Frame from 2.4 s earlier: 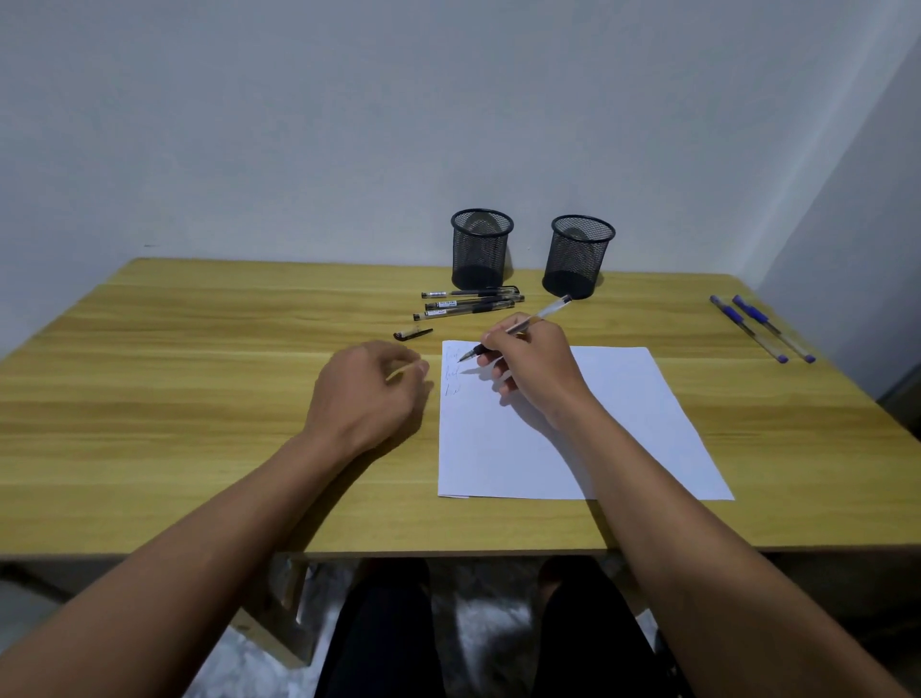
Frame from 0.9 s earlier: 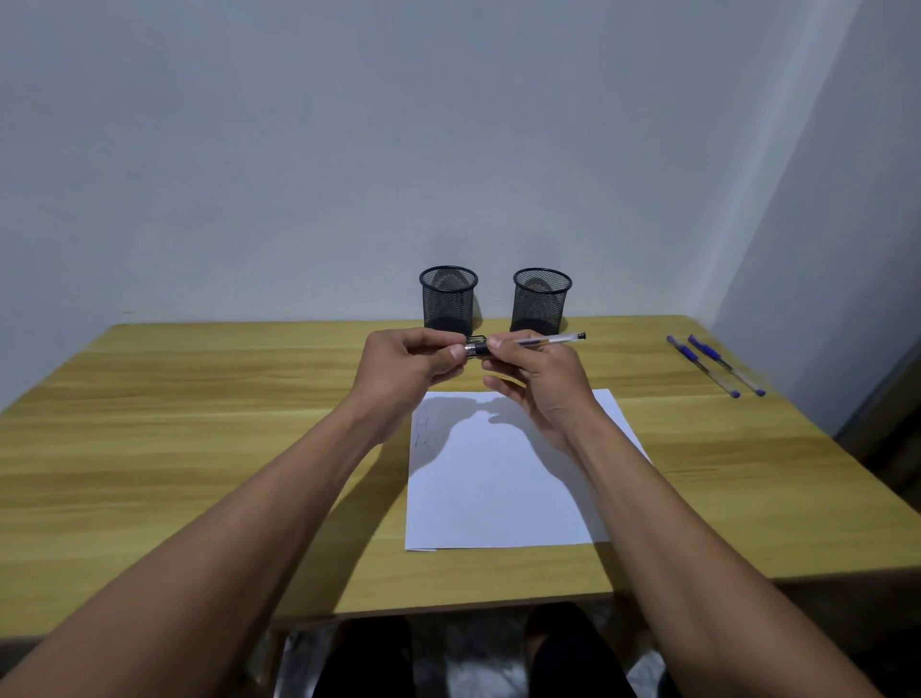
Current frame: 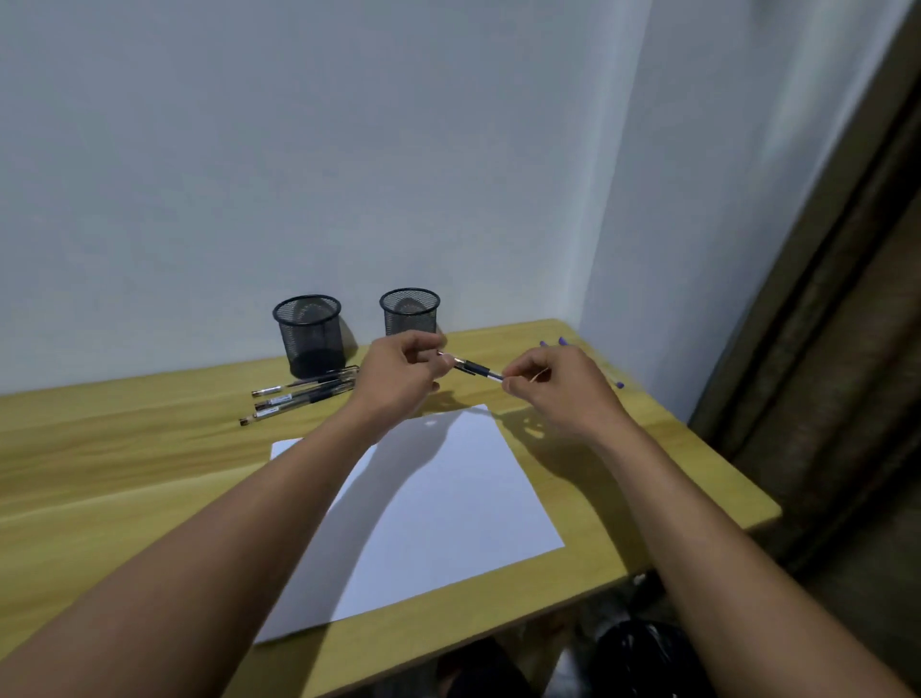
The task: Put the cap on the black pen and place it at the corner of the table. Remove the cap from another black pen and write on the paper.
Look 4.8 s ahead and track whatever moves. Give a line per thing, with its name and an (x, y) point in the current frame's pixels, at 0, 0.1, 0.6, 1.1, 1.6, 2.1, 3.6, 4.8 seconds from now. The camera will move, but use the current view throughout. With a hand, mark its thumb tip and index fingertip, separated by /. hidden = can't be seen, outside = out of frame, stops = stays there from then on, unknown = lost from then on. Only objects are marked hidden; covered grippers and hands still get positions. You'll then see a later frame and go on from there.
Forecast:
black gel pen: (492, 376) (523, 375) (560, 373) (547, 359) (556, 378) stops
black gel pen: (295, 406) (295, 406) (295, 406) (295, 406) (295, 406) (290, 408) (313, 387) (321, 395)
black pen cap: (455, 361) (485, 356) (541, 357) (540, 351) (532, 357) stops
left hand: (449, 359)/(446, 343) (471, 362)/(466, 349) (542, 386)/(519, 368) (511, 378)/(499, 359) (305, 392)/(306, 381) (251, 414)/(268, 408) (257, 403)/(261, 399) (268, 414)/(271, 410)
right hand: (508, 379)/(504, 381) (538, 381)/(531, 385) (574, 373)/(567, 376) (554, 361)/(551, 367) (364, 389)/(359, 378) (330, 391)/(321, 387) (284, 395)/(286, 397) (293, 405)/(293, 405)

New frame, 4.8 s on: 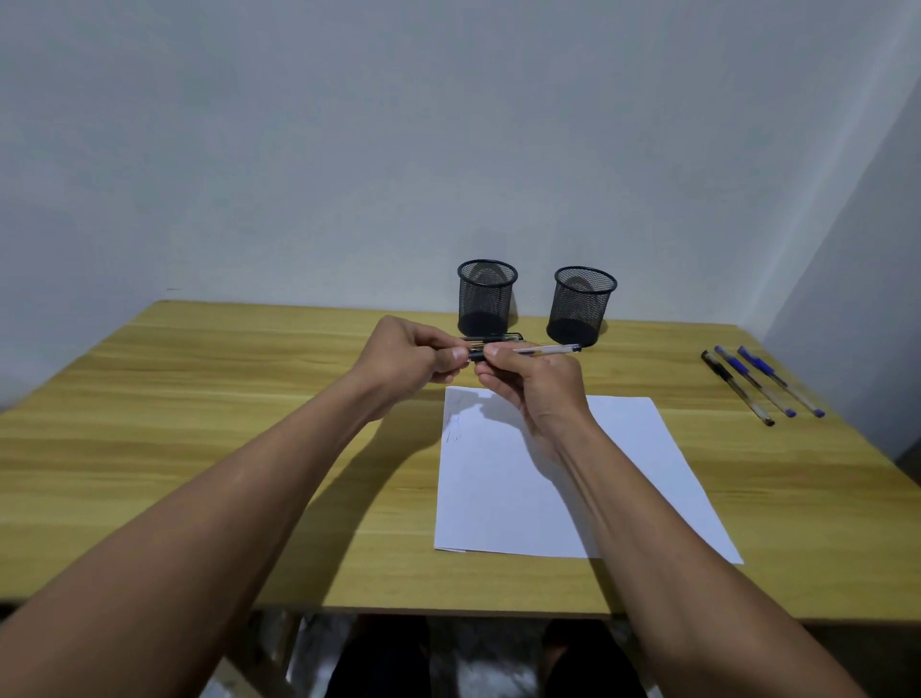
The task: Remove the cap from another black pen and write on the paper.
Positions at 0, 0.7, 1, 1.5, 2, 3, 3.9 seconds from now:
black gel pen: (515, 351) (500, 353) (524, 357) (506, 367) (510, 416) (509, 425) (531, 381)
black pen cap: (466, 353) (448, 359) (419, 369) (432, 388) stops
left hand: (460, 360)/(461, 357) (446, 364)/(448, 363) (406, 374)/(412, 370) (422, 384)/(426, 367) (441, 463)/(436, 427) (445, 464)/(437, 427) (424, 389)/(419, 383)
right hand: (484, 356)/(485, 356) (468, 360)/(469, 363) (496, 363)/(497, 366) (480, 366)/(479, 379) (474, 422)/(474, 437) (475, 430)/(479, 445) (500, 383)/(494, 395)

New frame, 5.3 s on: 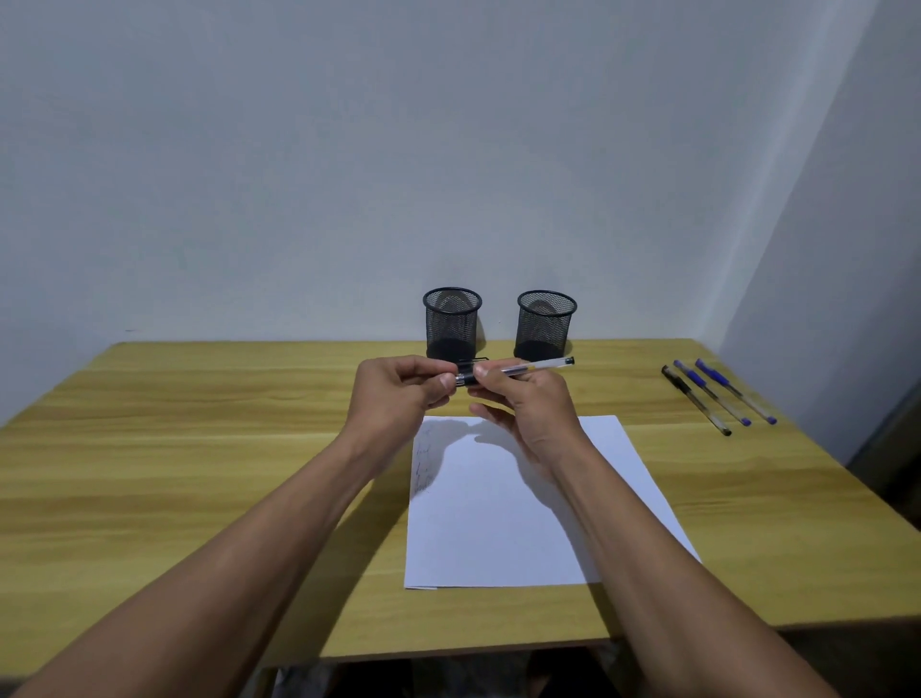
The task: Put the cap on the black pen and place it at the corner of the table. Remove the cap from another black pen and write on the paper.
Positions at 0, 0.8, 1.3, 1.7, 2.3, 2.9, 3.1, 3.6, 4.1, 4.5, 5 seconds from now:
black gel pen: (511, 370) (569, 380) (679, 393) (678, 396) stops
black gel pen with white label: (442, 376) (442, 376) (442, 376) (442, 376) (442, 376) (444, 377) (447, 380) (502, 322) (504, 341) (489, 354) (484, 389)
black pen cap: (456, 379) (527, 362) (653, 369) stops
clear and black pen cap: hidden hidden hidden hidden hidden hidden hidden (462, 359) (450, 348) (411, 352) (390, 412)
left hand: (450, 380)/(453, 372) (528, 357)/(530, 348) (652, 402)/(631, 375) (657, 405)/(638, 380) (494, 369)/(495, 362) (405, 384)/(420, 380) (404, 384)/(420, 376) (450, 341)/(454, 343) (440, 348)/(444, 338) (402, 354)/(409, 349) (384, 414)/(389, 409)
right hand: (476, 370)/(474, 372) (591, 389)/(587, 388) (701, 404)/(692, 407) (691, 399)/(693, 412) (550, 368)/(548, 357) (475, 379)/(455, 371) (475, 376)/(465, 374) (489, 340)/(488, 335) (473, 344)/(473, 342) (465, 352)/(463, 357) (460, 388)/(458, 400)

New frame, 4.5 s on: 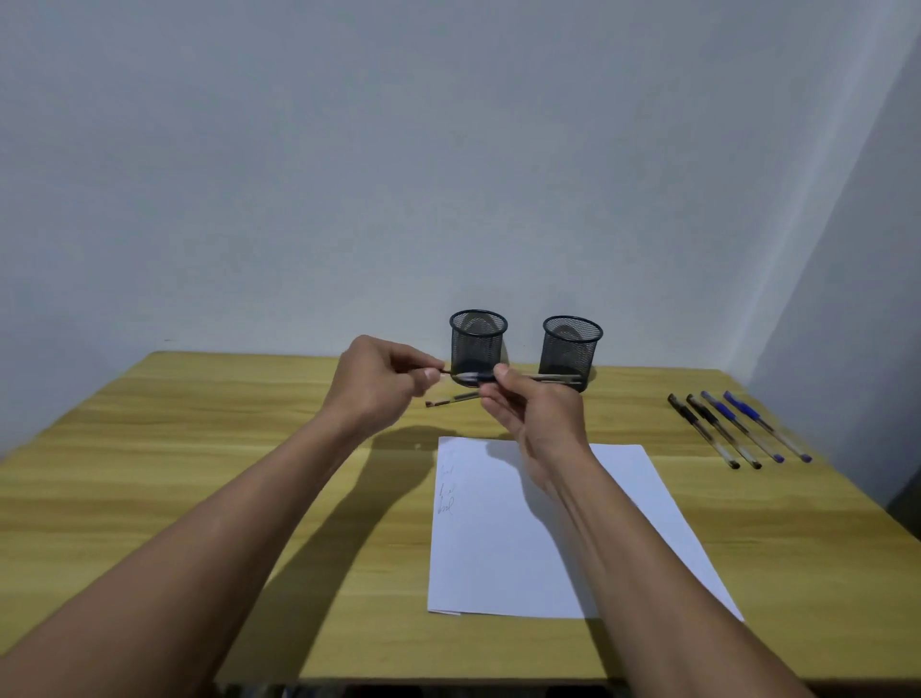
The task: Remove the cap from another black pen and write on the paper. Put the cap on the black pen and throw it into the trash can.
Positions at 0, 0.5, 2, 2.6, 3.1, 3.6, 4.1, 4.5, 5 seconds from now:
black gel pen with white label: (518, 379) (515, 410) (502, 467) (511, 463) (525, 433) (521, 402) (528, 388) (524, 384) (498, 390)
clear and black pen cap: (440, 373) (415, 431) (412, 439) (412, 439) (412, 439) (428, 435) (471, 399) (472, 391) (460, 391)
left hand: (431, 375)/(438, 370) (408, 433)/(413, 428) (436, 547)/(431, 495) (436, 547)/(433, 493) (421, 493)/(422, 485) (418, 429)/(419, 423) (467, 401)/(470, 392) (468, 394)/(472, 385) (456, 391)/(460, 386)
right hand: (493, 375)/(491, 380) (486, 411)/(484, 423) (454, 496)/(470, 511) (470, 493)/(484, 509) (484, 440)/(486, 456) (491, 408)/(489, 411) (500, 391)/(503, 390) (494, 386)/(496, 385) (516, 394)/(516, 392)

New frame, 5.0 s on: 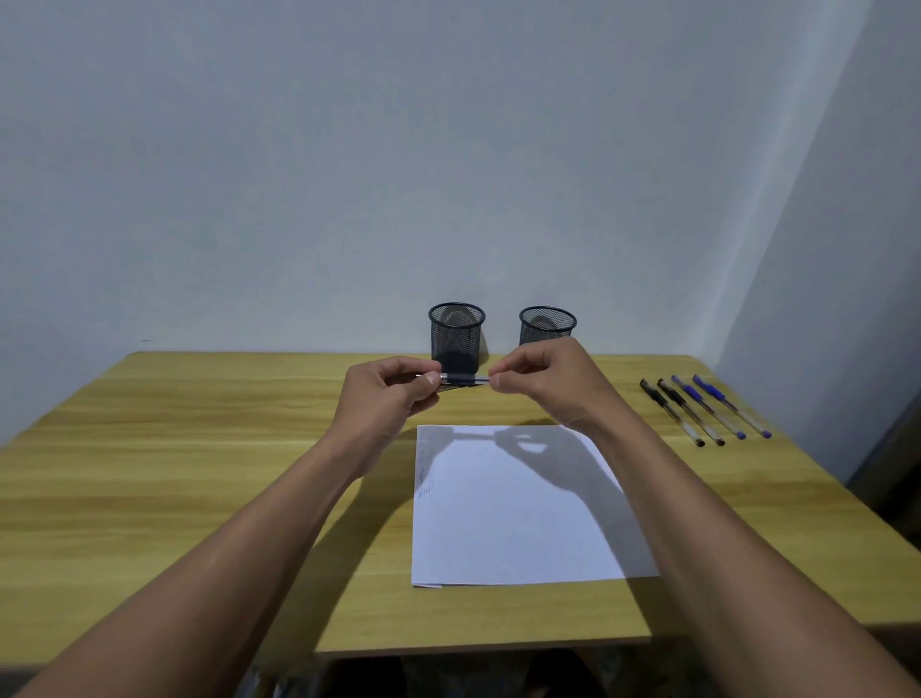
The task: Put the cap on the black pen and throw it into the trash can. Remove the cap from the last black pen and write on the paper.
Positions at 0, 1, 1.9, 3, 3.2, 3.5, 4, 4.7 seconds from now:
black gel pen with white label: (479, 380) (900, 494) outside hidden hidden hidden hidden hidden
clear and black pen cap: (437, 379) (845, 468) outside hidden hidden hidden hidden hidden
left hand: (434, 379)/(438, 374) (817, 467)/(800, 452) outside/(896, 513) outside/(904, 514) outside/(898, 513) (886, 510)/(828, 462) (527, 391)/(501, 394) (412, 391)/(420, 390)
right hand: (491, 380)/(491, 378) (917, 506)/(907, 503) outside outside outside outside (613, 380)/(619, 366) (471, 386)/(463, 384)

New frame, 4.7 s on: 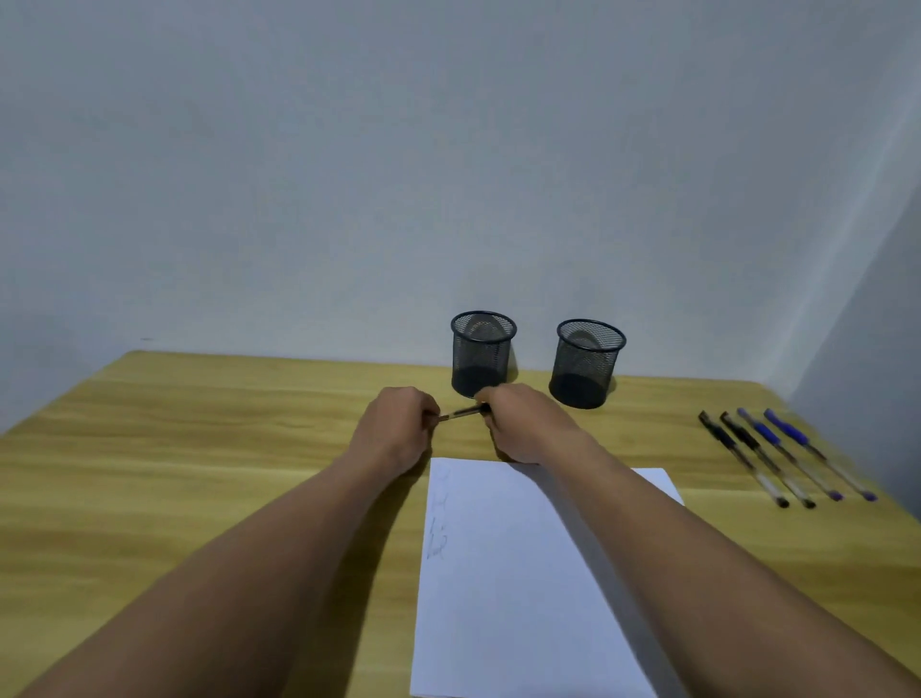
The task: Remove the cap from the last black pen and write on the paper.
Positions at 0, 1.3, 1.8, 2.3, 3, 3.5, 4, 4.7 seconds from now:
black gel pen: (462, 413) (536, 417) (540, 426) (509, 460) (489, 529) (493, 530) (505, 525) (529, 481)
clear and black pen cap: hidden (469, 427) (421, 436) (401, 441) (396, 458) stops
left hand: (426, 415)/(436, 413) (458, 425)/(464, 421) (410, 431)/(417, 428) (408, 446)/(408, 428) (426, 604)/(412, 510) (425, 604)/(412, 512) (422, 617)/(412, 514) (400, 511)/(393, 507)
right hand: (496, 413)/(486, 408) (494, 415)/(493, 422) (497, 423)/(493, 434) (474, 452)/(474, 466) (445, 541)/(457, 558) (449, 541)/(463, 559) (464, 530)/(476, 551) (489, 483)/(486, 499)

